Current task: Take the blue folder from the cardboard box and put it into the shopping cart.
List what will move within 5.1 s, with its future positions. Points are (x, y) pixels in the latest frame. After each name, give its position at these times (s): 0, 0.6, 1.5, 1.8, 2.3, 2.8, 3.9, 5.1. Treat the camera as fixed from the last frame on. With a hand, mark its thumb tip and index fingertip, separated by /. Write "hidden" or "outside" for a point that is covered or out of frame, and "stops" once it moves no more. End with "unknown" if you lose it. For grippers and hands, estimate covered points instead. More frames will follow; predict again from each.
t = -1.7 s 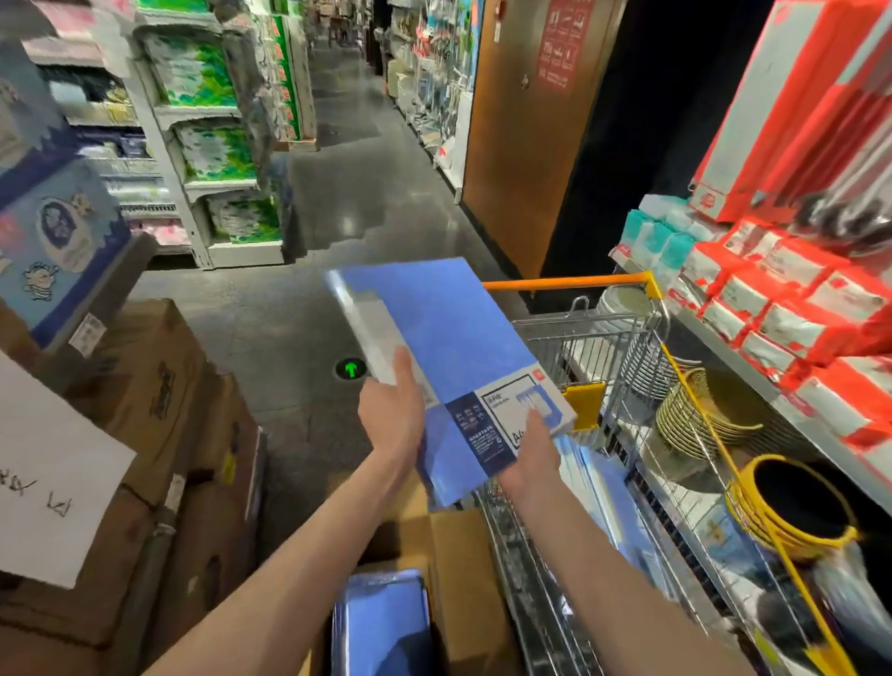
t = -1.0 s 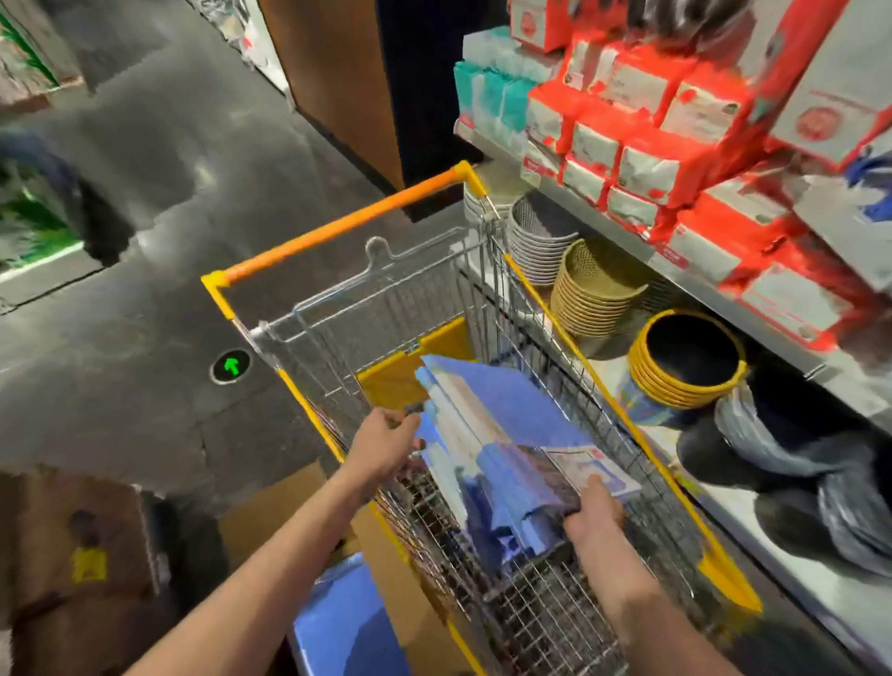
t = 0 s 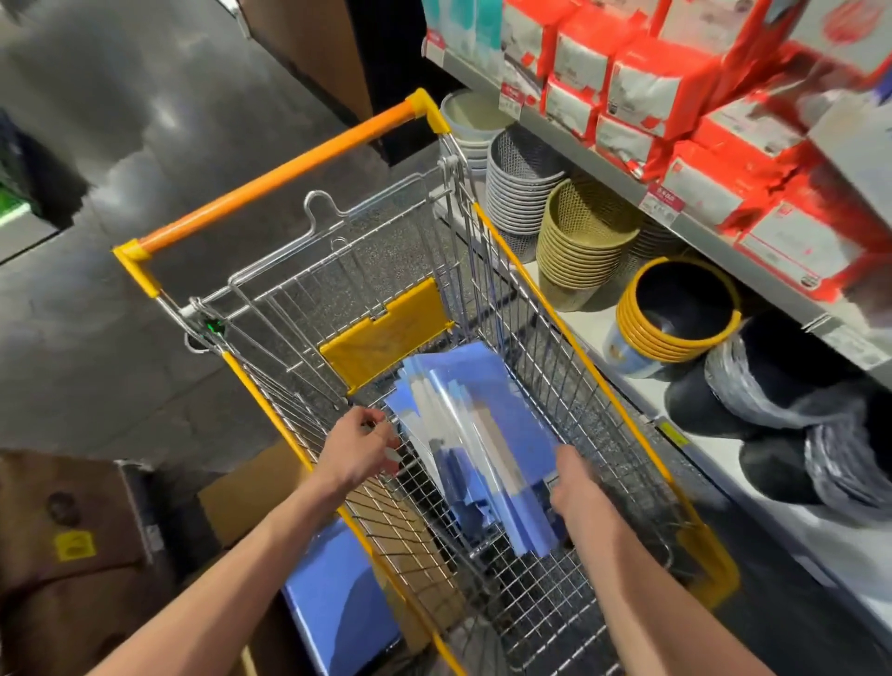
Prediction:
blue A4 folder pack: (499, 439) (392, 535) hidden hidden hidden hidden hidden hidden
blue A4 folder pack: (339, 599) (339, 599) (339, 599) (339, 599) (333, 591) (345, 586) (295, 576) outside
left hand: (386, 422)/(384, 420) (102, 552)/(120, 558) (204, 666)/(214, 663) (278, 618)/(277, 616) (305, 604)/(296, 607) (322, 611)/(321, 591) (228, 605)/(223, 585) outside
right hand: (541, 446)/(545, 459) (161, 525)/(147, 541) (246, 621)/(250, 623) (300, 597)/(298, 605) (335, 592)/(339, 593) (306, 572)/(326, 564) (261, 565)/(266, 549) outside

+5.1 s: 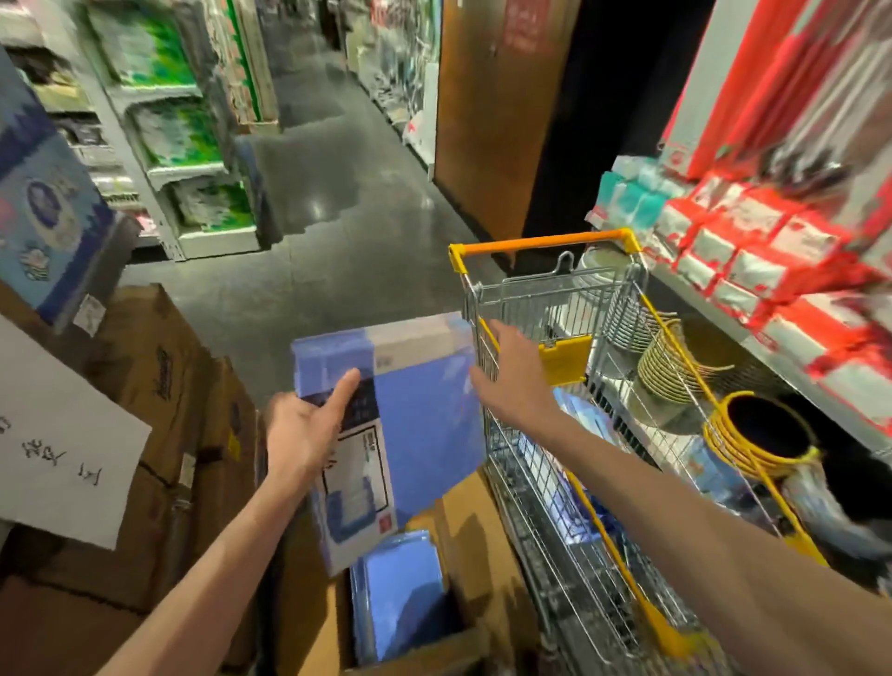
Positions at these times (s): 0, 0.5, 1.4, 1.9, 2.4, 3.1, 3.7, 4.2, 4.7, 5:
blue A4 folder pack: (393, 429) (540, 417) (760, 467) (643, 435) (619, 451) (605, 450) (607, 438) (612, 446) stops
left hand: (354, 375)/(348, 402) (500, 368)/(498, 413) (753, 421)/(714, 445) (628, 395)/(612, 411) (629, 432)/(608, 451) (621, 435)/(608, 457) (614, 415)/(595, 425) (638, 397)/(631, 405) (534, 490)/(536, 504) (431, 551)/(436, 564)
right hand: (473, 363)/(491, 327) (611, 445)/(605, 464) (861, 446)/(851, 443) (750, 451)/(743, 463) (696, 500)/(692, 521) (646, 479)/(644, 522) (652, 469)/(648, 482) (662, 442)/(657, 457) (575, 498)/(575, 509) (472, 540)/(467, 555)

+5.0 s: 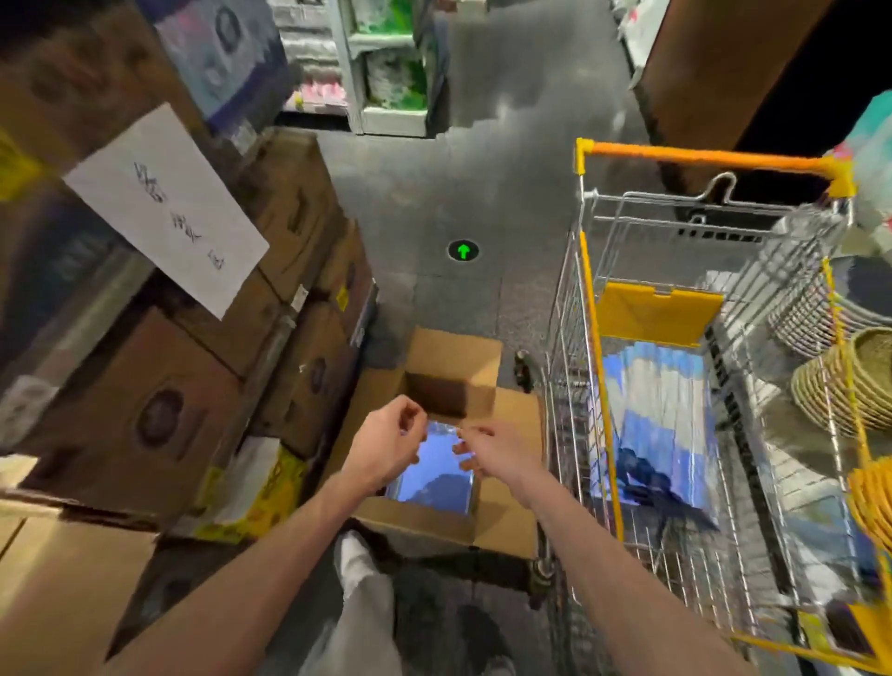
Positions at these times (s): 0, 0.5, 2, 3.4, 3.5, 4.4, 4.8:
blue A4 folder pack: (438, 471) (438, 471) (435, 459) (445, 455) (449, 454) (468, 439) (490, 372)
left hand: (423, 416)/(422, 427) (368, 390)/(369, 399) (421, 477)/(404, 460) (435, 470)/(427, 460) (441, 477)/(438, 463) (433, 426)/(439, 410) (438, 338)/(468, 301)
right hand: (465, 426)/(457, 437) (409, 402)/(407, 409) (438, 477)/(437, 487) (440, 448)/(452, 460) (441, 448)/(448, 463) (471, 432)/(473, 436) (473, 347)/(476, 354)

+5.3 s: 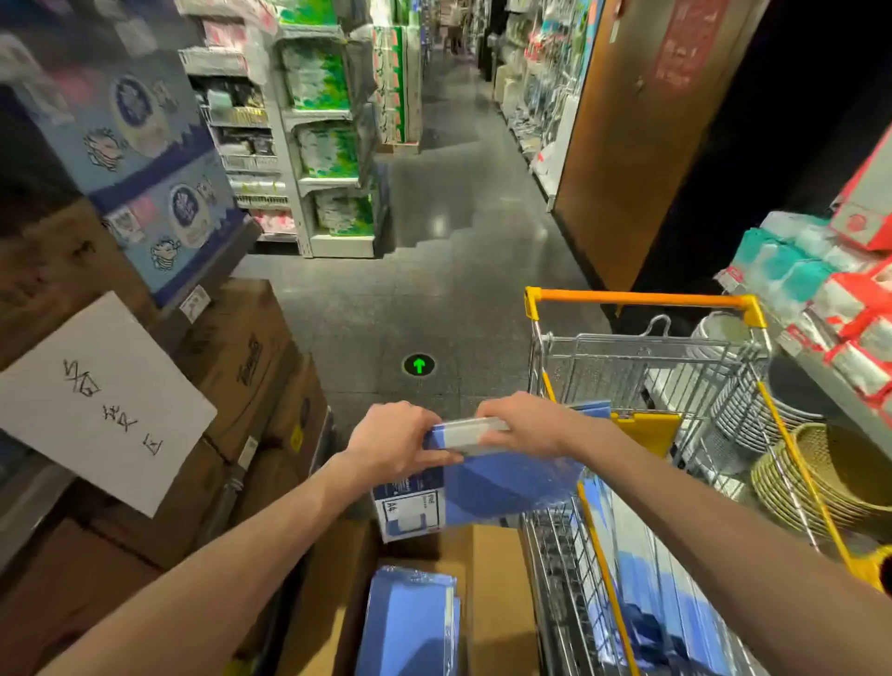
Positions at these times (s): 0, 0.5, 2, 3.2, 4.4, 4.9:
blue A4 folder pack: (491, 471) (490, 425) (684, 547) (690, 571) stops
left hand: (464, 452)/(433, 438) (407, 456)/(356, 494) (740, 539)/(710, 569) (658, 540)/(642, 560) (407, 580)/(409, 600) (397, 581)/(396, 596)
right hand: (485, 435)/(483, 427) (540, 473)/(572, 429) (805, 641)/(801, 634) (686, 585)/(675, 591) (457, 574)/(453, 588) (444, 583)/(440, 598)

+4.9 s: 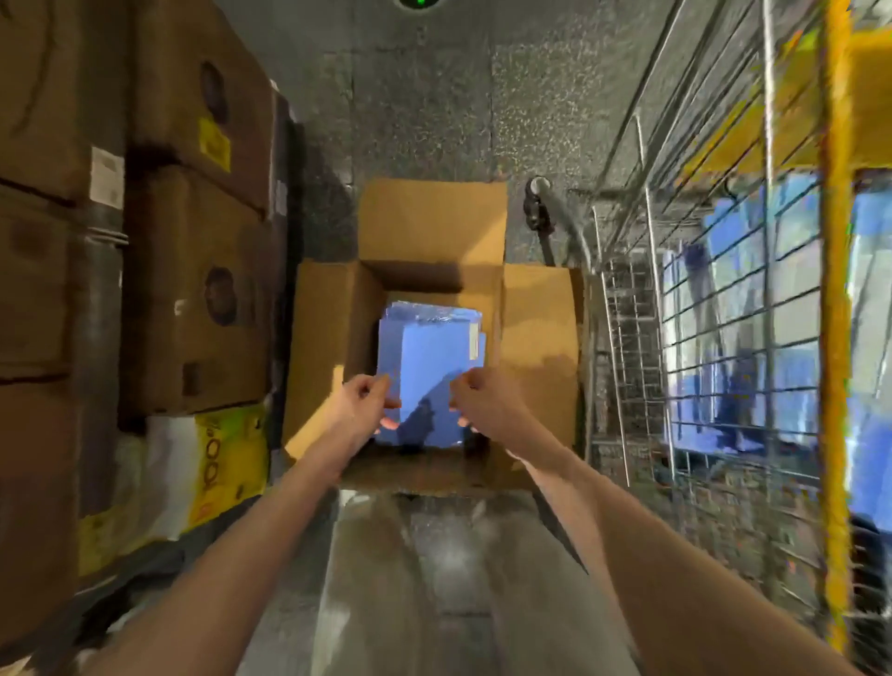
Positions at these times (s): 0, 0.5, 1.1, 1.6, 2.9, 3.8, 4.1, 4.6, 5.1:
blue A4 folder pack: (429, 379) (429, 379) (433, 370) (455, 376) (477, 384) (414, 418) (484, 638) hidden hidden
left hand: (386, 378)/(389, 390) (407, 380)/(386, 372) (415, 372)/(396, 366) (417, 393)/(429, 372) (439, 404)/(447, 382) (325, 336)/(276, 198) unknown
right hand: (456, 384)/(451, 402) (450, 386)/(447, 394) (448, 380)/(451, 383) (446, 356)/(457, 335) (465, 363)/(471, 369) (420, 314)/(449, 356) (282, 486)/(389, 494) unknown

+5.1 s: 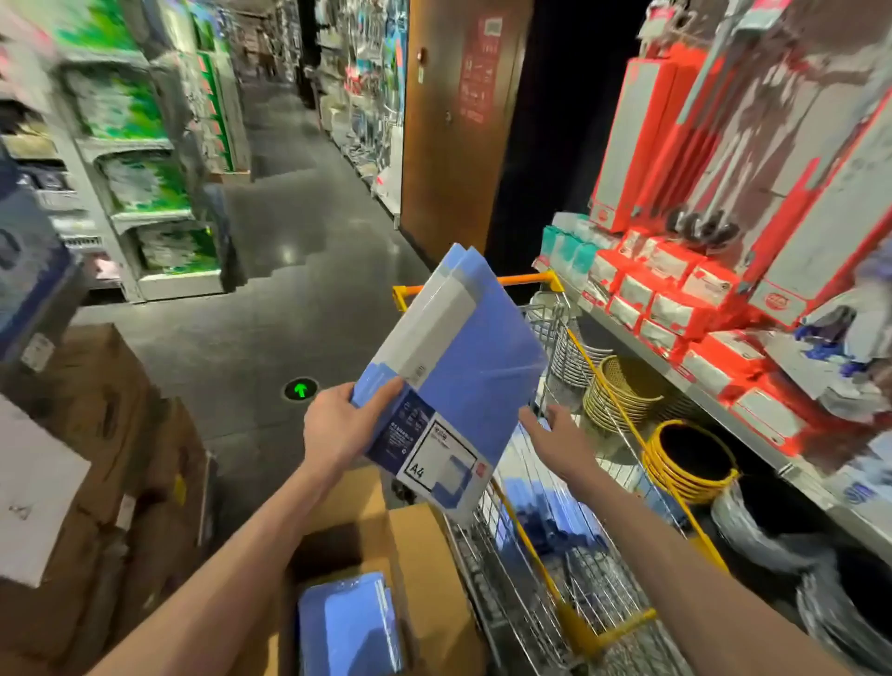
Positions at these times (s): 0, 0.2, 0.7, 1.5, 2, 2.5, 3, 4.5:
blue A4 folder pack: (453, 379) (526, 380) (562, 441) (513, 462) (527, 443) (551, 478) stops
left hand: (400, 378)/(372, 418) (474, 374)/(461, 412) (566, 405)/(545, 434) (549, 405)/(540, 419) (562, 378)/(543, 395) (563, 430)/(551, 429) (534, 414)/(530, 413) (327, 566)/(325, 571)
right hand: (515, 404)/(530, 405) (578, 411)/(583, 419) (654, 409)/(657, 422) (621, 445)/(616, 453) (621, 419)/(624, 430) (633, 427)/(633, 446) (556, 427)/(552, 433) (390, 558)/(391, 569)

